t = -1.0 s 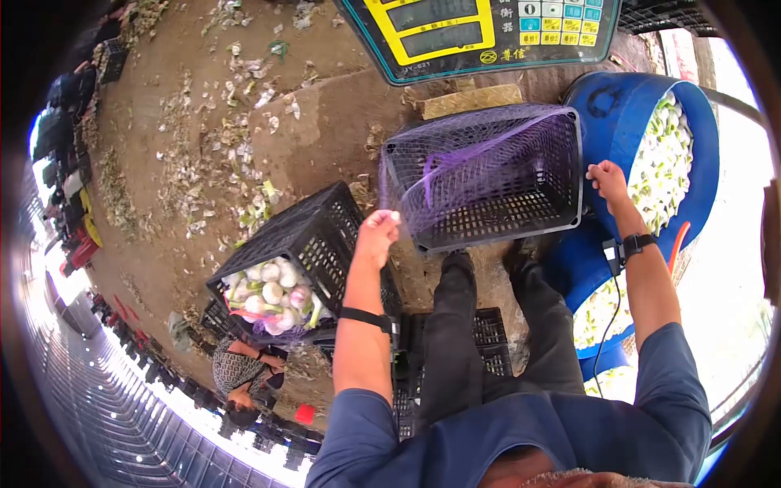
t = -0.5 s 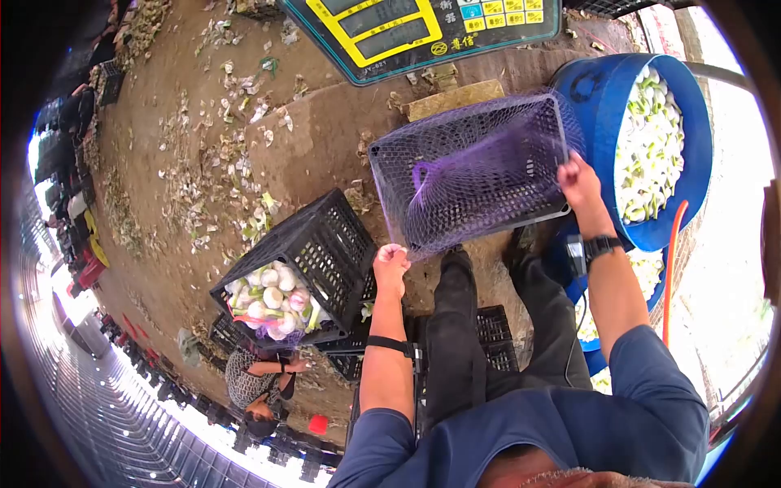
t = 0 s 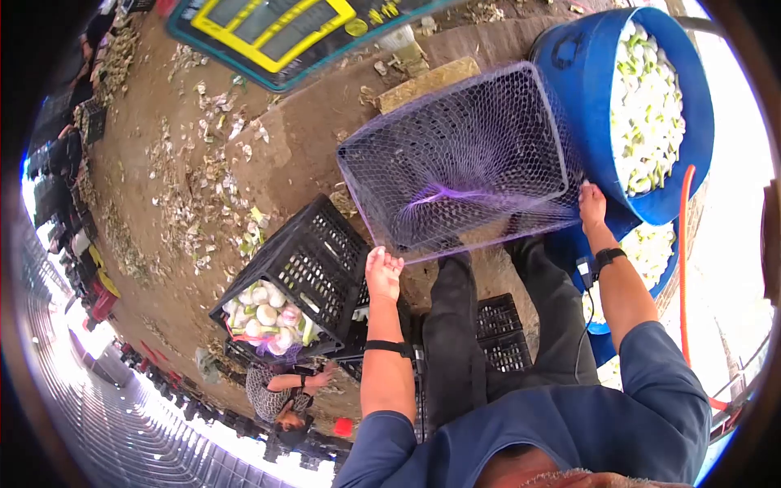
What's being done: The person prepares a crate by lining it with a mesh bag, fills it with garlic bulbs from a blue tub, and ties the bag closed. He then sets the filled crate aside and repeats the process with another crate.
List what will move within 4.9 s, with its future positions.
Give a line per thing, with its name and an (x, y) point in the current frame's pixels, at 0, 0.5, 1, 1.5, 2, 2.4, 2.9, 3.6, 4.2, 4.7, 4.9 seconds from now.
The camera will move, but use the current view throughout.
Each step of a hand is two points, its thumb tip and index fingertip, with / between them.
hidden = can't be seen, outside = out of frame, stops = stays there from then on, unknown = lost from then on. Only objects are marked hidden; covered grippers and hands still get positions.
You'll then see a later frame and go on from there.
purple mesh bag: (461, 171) (452, 163) (452, 162) (457, 163) (450, 156) (458, 209) (464, 211) (448, 148) stops
black plastic crate: (454, 161) (454, 161) (454, 161) (454, 161) (450, 156) (461, 210) (470, 210) (448, 147) stops
handful of garlic bulbs: hidden hidden hidden hidden hidden hidden hidden hidden (594, 274) (626, 298) (635, 313)
left hand: (381, 250)/(381, 250) (347, 184)/(351, 179) (323, 158)/(327, 160) (347, 162)/(349, 159) (377, 194)/(373, 190) (380, 259)/(371, 243) (395, 259)/(389, 245) (569, 269)/(570, 251) (611, 262)/(594, 248) (633, 300)/(629, 286) (644, 318)/(644, 301)
right hand: (585, 183)/(579, 191) (588, 161)/(585, 155) (538, 65)/(546, 76) (522, 74)/(528, 79) (537, 140)/(540, 135) (569, 218)/(570, 209) (575, 248)/(581, 232) (617, 302)/(610, 302) (616, 273)/(600, 271) (638, 305)/(634, 298) (648, 321)/(644, 310)

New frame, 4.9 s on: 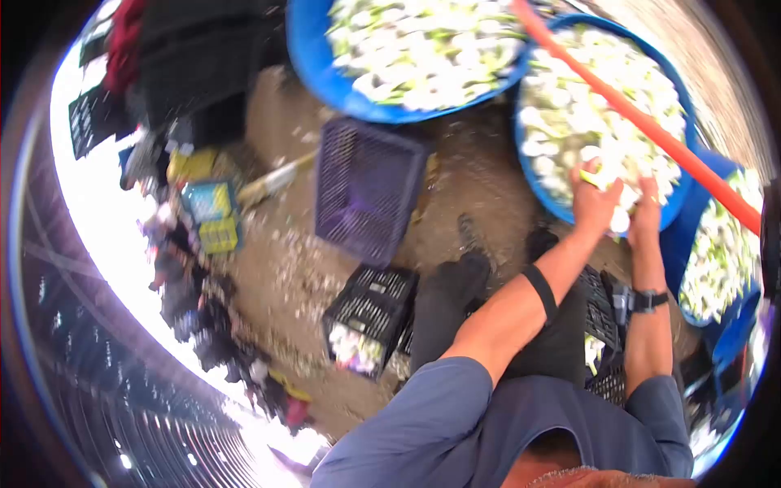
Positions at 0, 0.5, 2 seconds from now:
handful of garlic bulbs: (617, 183) (354, 188) (398, 153)
left hand: (616, 183)/(596, 162) (341, 195)/(336, 187) (593, 131)/(566, 114)
right hand: (642, 178)/(637, 167) (349, 181)/(354, 167) (612, 139)/(599, 137)

